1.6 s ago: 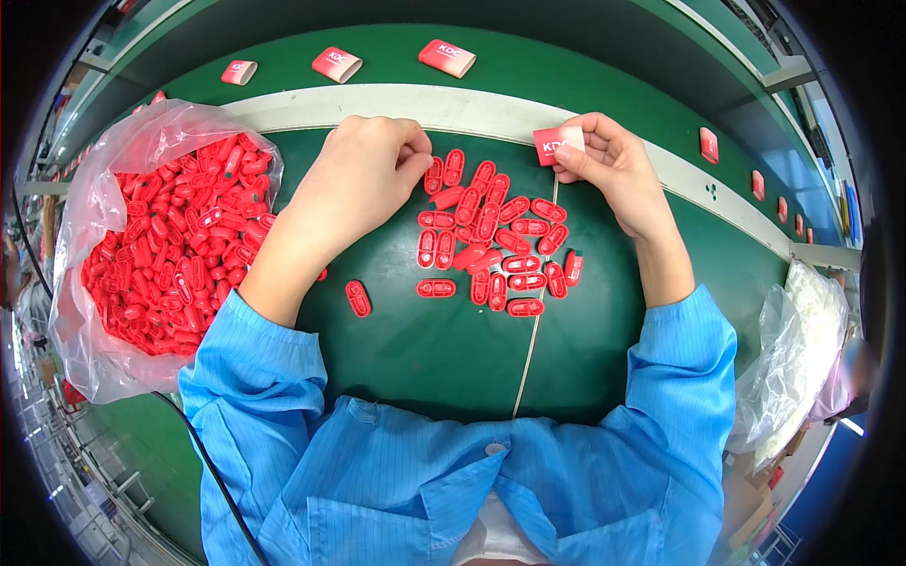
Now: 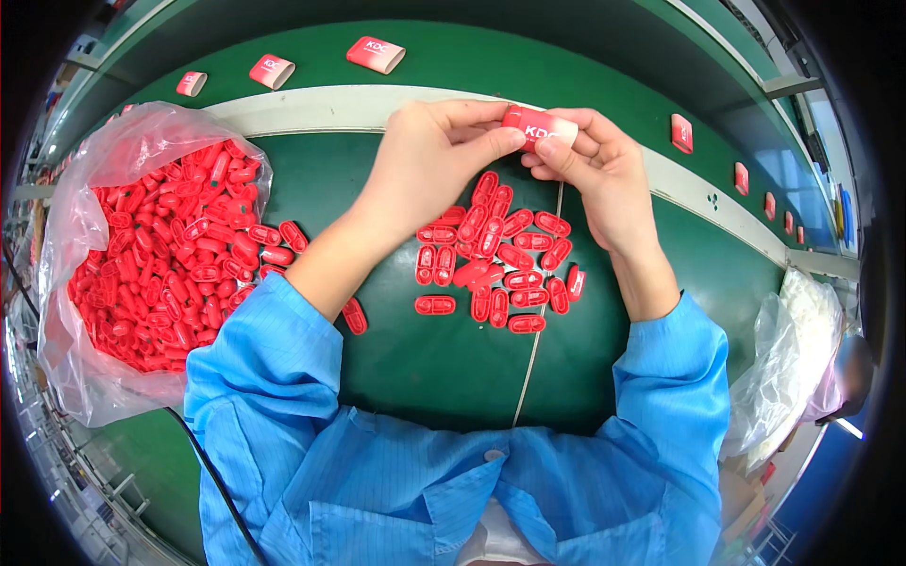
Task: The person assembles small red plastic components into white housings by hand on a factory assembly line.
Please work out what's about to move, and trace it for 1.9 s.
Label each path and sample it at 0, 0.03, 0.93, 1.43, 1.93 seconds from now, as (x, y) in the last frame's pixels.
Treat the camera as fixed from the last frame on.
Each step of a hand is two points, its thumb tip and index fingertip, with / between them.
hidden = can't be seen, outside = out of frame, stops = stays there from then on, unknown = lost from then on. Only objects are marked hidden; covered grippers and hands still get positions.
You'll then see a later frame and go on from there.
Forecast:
red and white KDC housing: (539, 130) (540, 129) (484, 58) (448, 55) (448, 55)
red and white KDC housing: (681, 133) (681, 133) (660, 120) (623, 131) (539, 130)
red oval plastic cap: (454, 175) (454, 175) (454, 175) (451, 188) (503, 119)
left hand: (513, 137)/(513, 110) (512, 136)/(509, 110) (479, 53)/(464, 40) (430, 196)/(470, 176) (502, 133)/(509, 100)
right hand: (543, 139)/(536, 119) (541, 140)/(537, 119) (654, 90)/(661, 76) (627, 134)/(628, 107) (539, 140)/(532, 120)

